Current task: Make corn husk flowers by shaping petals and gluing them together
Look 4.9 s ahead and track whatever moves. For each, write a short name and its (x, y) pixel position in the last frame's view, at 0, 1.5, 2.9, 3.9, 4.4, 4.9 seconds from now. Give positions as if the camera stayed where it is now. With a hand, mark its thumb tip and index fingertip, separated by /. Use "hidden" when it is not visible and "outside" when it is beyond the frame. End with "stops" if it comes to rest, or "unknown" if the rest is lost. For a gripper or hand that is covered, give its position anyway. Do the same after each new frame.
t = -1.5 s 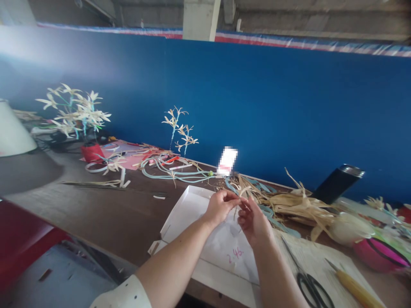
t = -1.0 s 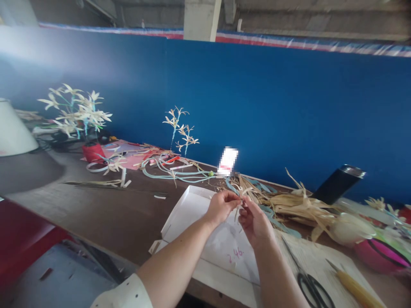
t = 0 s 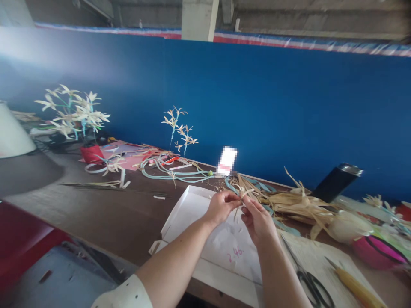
left hand: (244, 202)/(240, 201) (241, 198)/(238, 194) stops
right hand: (245, 198)/(245, 197) (243, 199)/(245, 193) (242, 198)/(245, 198) (243, 198)/(244, 200) (238, 200)/(252, 189) (241, 199)/(245, 197)

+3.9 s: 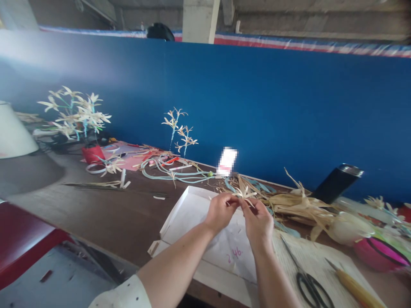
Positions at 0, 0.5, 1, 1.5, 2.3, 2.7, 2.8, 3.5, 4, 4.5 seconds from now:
right hand: (242, 198)/(244, 201) (237, 200)/(251, 189) (241, 199)/(244, 197) (241, 199)/(242, 198) (240, 199)/(241, 201) (243, 200)/(242, 201) stops

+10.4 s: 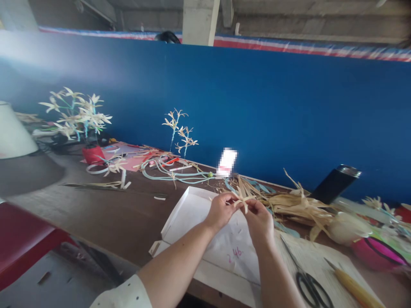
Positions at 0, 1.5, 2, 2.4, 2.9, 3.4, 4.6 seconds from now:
small corn husk flower: (243, 201) (235, 193) (236, 192) (237, 192) (237, 193) (241, 197) (245, 197)
left hand: (244, 203)/(242, 203) (236, 194)/(234, 195) (240, 197)/(236, 193) (238, 195)/(237, 199) (238, 196)/(235, 198) (241, 199)/(239, 203) (245, 205)/(245, 197)
right hand: (240, 202)/(244, 203) (236, 203)/(236, 202) (237, 201)/(235, 202) (235, 203)/(234, 202) (235, 203)/(232, 202) (234, 205)/(231, 204) (238, 206)/(234, 202)

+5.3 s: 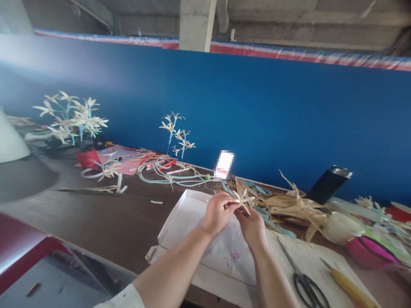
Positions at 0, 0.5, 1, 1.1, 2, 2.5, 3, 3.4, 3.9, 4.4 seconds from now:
right hand: (234, 207)/(231, 204) (238, 209)/(236, 200) (245, 202)/(244, 200) (249, 201)/(247, 200) (246, 202)/(245, 201) (246, 202)/(246, 202) (245, 202)/(245, 202) (246, 202)/(245, 203) (247, 202)/(247, 199) (248, 201)/(250, 204)

